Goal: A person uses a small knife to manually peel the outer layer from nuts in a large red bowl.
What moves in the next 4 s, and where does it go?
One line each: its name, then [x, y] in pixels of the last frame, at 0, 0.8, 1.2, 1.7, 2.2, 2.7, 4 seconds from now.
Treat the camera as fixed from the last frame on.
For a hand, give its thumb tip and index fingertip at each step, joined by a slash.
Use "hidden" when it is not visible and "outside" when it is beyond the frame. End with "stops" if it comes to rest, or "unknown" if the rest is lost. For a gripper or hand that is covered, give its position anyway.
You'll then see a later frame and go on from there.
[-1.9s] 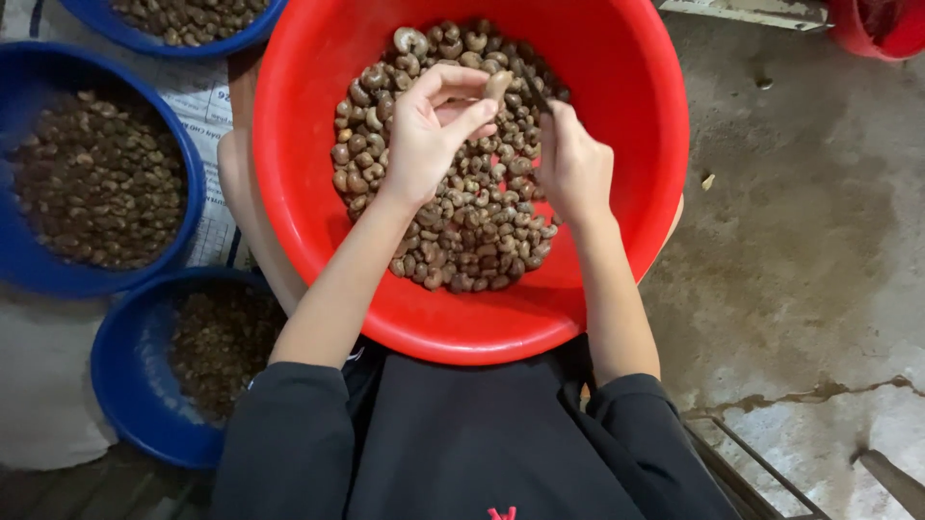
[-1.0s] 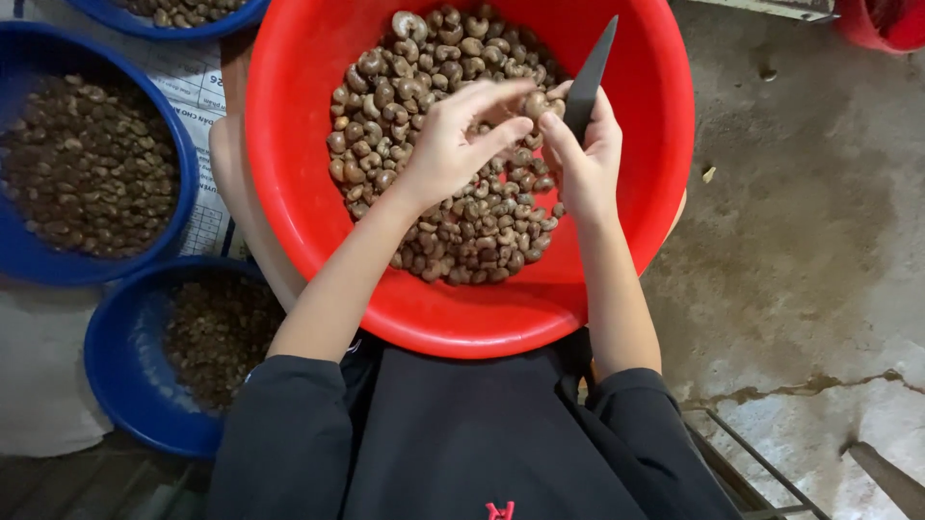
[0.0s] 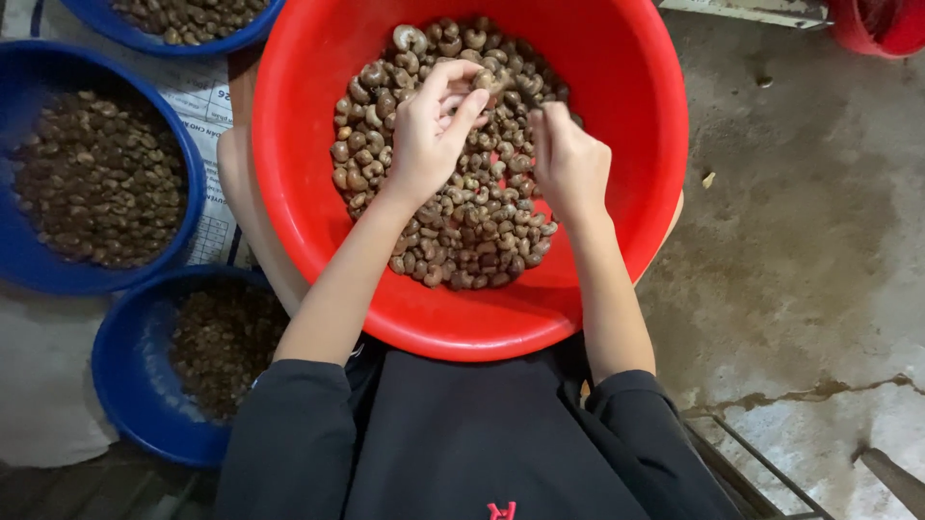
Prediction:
small dark-bladed knife: [532, 101] [542, 82] [566, 89] [532, 101] [530, 102] [527, 104] [744, 122]
brown cashew nut: [487, 82] [492, 84] [521, 114] [492, 102] [500, 108] [488, 97] hidden
left hand: [484, 96]/[485, 74] [485, 98]/[491, 78] [526, 137]/[523, 101] [491, 120]/[479, 98] [496, 126]/[488, 108] [481, 108]/[486, 122] [495, 161]/[489, 157]
right hand: [537, 116]/[545, 127] [547, 110]/[547, 117] [530, 120]/[540, 115] [542, 118]/[549, 129] [536, 122]/[548, 135] [534, 127]/[540, 131] [730, 105]/[728, 108]

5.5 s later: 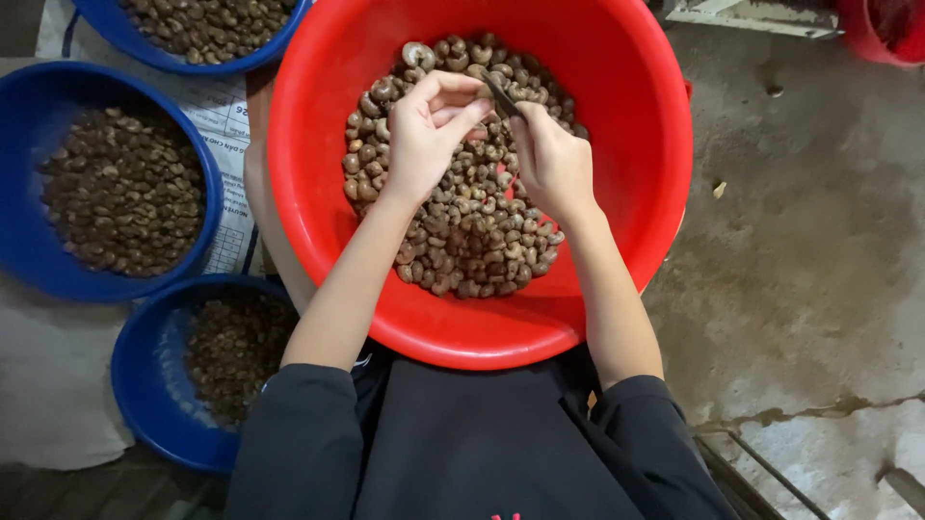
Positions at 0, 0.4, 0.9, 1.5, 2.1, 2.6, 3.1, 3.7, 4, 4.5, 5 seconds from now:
small dark-bladed knife: [506, 103] [529, 85] [546, 103] [522, 86] [501, 98] [509, 103] [546, 91] [556, 99] [514, 101] stops
brown cashew nut: [487, 92] [488, 89] [514, 102] [484, 86] [484, 82] [484, 87] [496, 98] [521, 116] [479, 91] [482, 93] [474, 91]
left hand: [490, 107]/[483, 90] [486, 106]/[483, 89] [506, 115]/[513, 84] [483, 96]/[487, 72] [475, 91]/[473, 76] [482, 98]/[474, 86] [499, 111]/[482, 96] [511, 129]/[518, 115] [482, 104]/[479, 84] [486, 108]/[482, 89] [473, 99]/[474, 81]
right hand: [516, 125]/[517, 112] [537, 111]/[536, 113] [508, 116]/[526, 111] [527, 112]/[522, 113] [515, 121]/[514, 113] [524, 122]/[526, 116] [540, 107]/[529, 110] [526, 122]/[540, 100] [532, 118]/[534, 123] [535, 122]/[540, 136] [527, 119]/[533, 116]

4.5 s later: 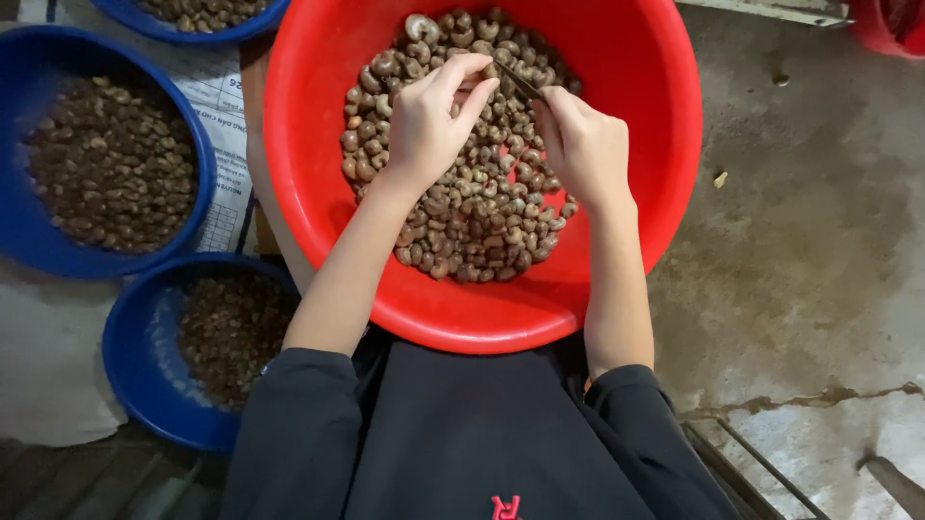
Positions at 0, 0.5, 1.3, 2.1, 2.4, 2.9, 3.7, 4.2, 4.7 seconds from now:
small dark-bladed knife: [523, 84] [519, 80] [510, 89] [506, 95] [520, 83] [513, 85] [801, 138] [656, 17] [541, 64]
brown cashew nut: [488, 69] [480, 66] [477, 60] [468, 73] [475, 79] [483, 85] hidden hidden hidden
left hand: [493, 85]/[489, 65] [479, 76]/[480, 56] [476, 74]/[475, 60] [468, 77]/[470, 60] [474, 85]/[481, 74] [485, 89]/[491, 73] [463, 146]/[466, 147] [489, 134]/[488, 134] [508, 100]/[507, 85]
right hand: [542, 102]/[547, 116] [534, 98]/[540, 95] [524, 111]/[539, 125] [519, 116]/[531, 123] [532, 106]/[545, 120] [524, 108]/[539, 122] [785, 120]/[800, 130] [633, 36]/[627, 29] [527, 82]/[530, 76]

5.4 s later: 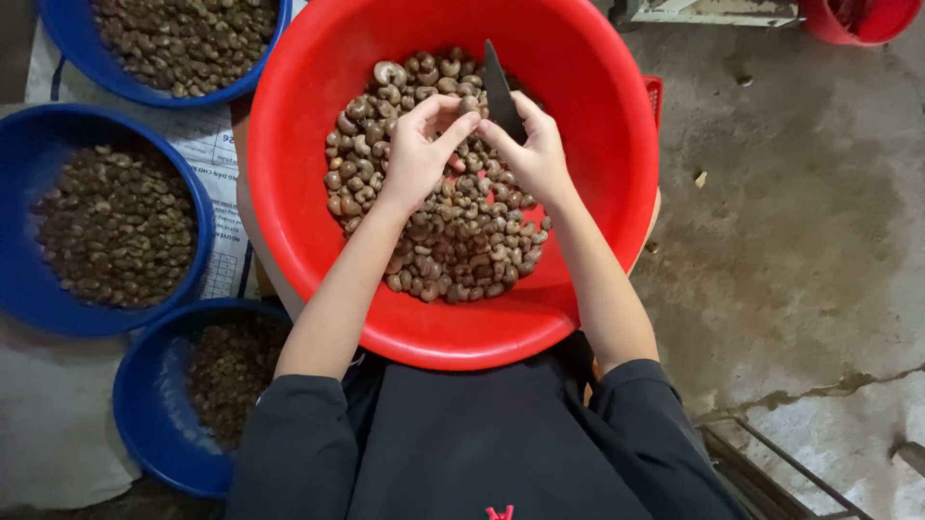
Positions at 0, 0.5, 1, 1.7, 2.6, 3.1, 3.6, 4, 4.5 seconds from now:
small dark-bladed knife: [500, 98] [478, 100] [484, 107] [489, 116] [517, 93] [502, 101] [495, 106] [498, 99] [518, 109]
brown cashew nut: [470, 105] [446, 91] [446, 95] [449, 101] [492, 118] [469, 104] [461, 91] [466, 103] [480, 110]
left hand: [475, 118]/[475, 113] [441, 99]/[443, 90] [453, 110]/[442, 90] [454, 110]/[445, 99] [495, 133]/[493, 113] [466, 115]/[477, 110] [458, 108]/[462, 104] [467, 119]/[466, 117] [481, 127]/[490, 108]
right hand: [477, 123]/[486, 117] [492, 121]/[491, 108] [500, 126]/[506, 124] [499, 130]/[503, 128] [499, 118]/[495, 111] [509, 122]/[506, 108] [505, 127]/[504, 110] [506, 124]/[510, 120] [490, 127]/[498, 127]

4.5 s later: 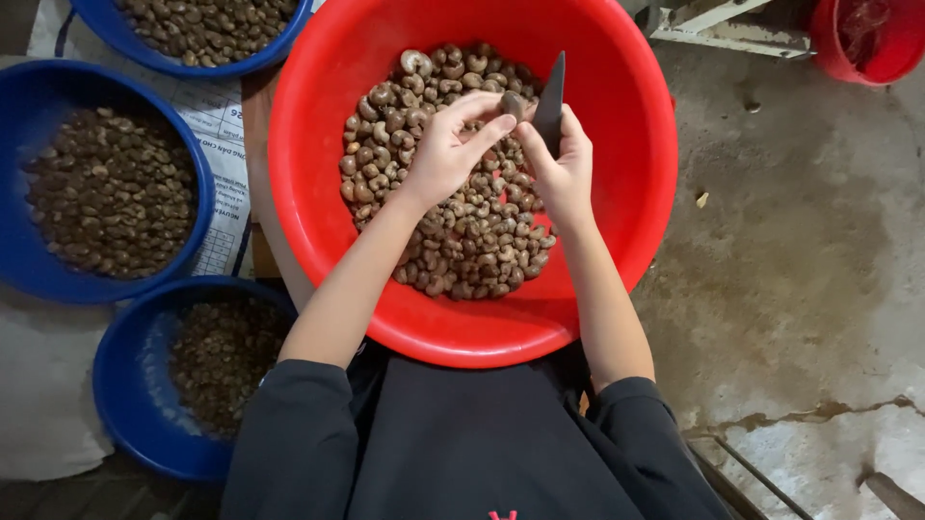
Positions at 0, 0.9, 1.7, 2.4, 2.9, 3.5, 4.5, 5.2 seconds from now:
small dark-bladed knife: [549, 108] [536, 102] [560, 113] [513, 108] [521, 106] [759, 130] [519, 100] [520, 101]
brown cashew nut: [512, 105] [508, 108] [529, 139] [493, 107] [492, 96] hidden hidden hidden
left hand: [512, 122]/[521, 104] [503, 123]/[497, 114] [518, 136]/[536, 169] [496, 115]/[490, 119] [488, 110]/[488, 99] [431, 184]/[397, 189] [497, 112]/[496, 83] [488, 108]/[485, 75]
right hand: [520, 124]/[526, 124] [542, 124]/[544, 126] [534, 137]/[525, 118] [524, 127]/[525, 134] [531, 127]/[539, 135] [725, 129]/[709, 134] [530, 126]/[529, 116] [536, 130]/[540, 130]

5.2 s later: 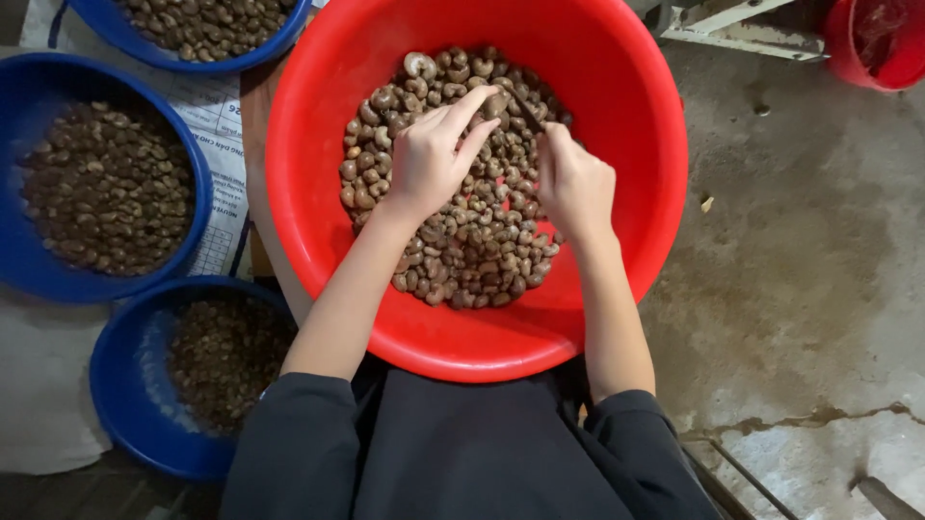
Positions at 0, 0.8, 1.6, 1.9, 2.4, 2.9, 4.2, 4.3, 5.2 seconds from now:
small dark-bladed knife: [528, 113] [547, 108] [548, 118] [539, 118] [528, 112] [533, 116] [531, 124] [532, 121] [546, 120]
brown cashew nut: [494, 104] [504, 112] [517, 118] [499, 100] [500, 108] [504, 120] [508, 116] [508, 120] [512, 125]
left hand: [494, 122]/[491, 89] [505, 131]/[501, 95] [508, 132]/[516, 114] [497, 119]/[496, 101] [501, 131]/[493, 107] [505, 136]/[496, 122] [510, 136]/[512, 97] [507, 139]/[510, 105] [508, 136]/[514, 116]
right hand: [543, 143]/[547, 142] [552, 134]/[548, 138] [554, 141]/[547, 121] [543, 138]/[546, 122] [535, 145]/[540, 133] [539, 148]/[542, 141] [540, 150]/[534, 135] [541, 148]/[542, 132] [553, 145]/[553, 138]

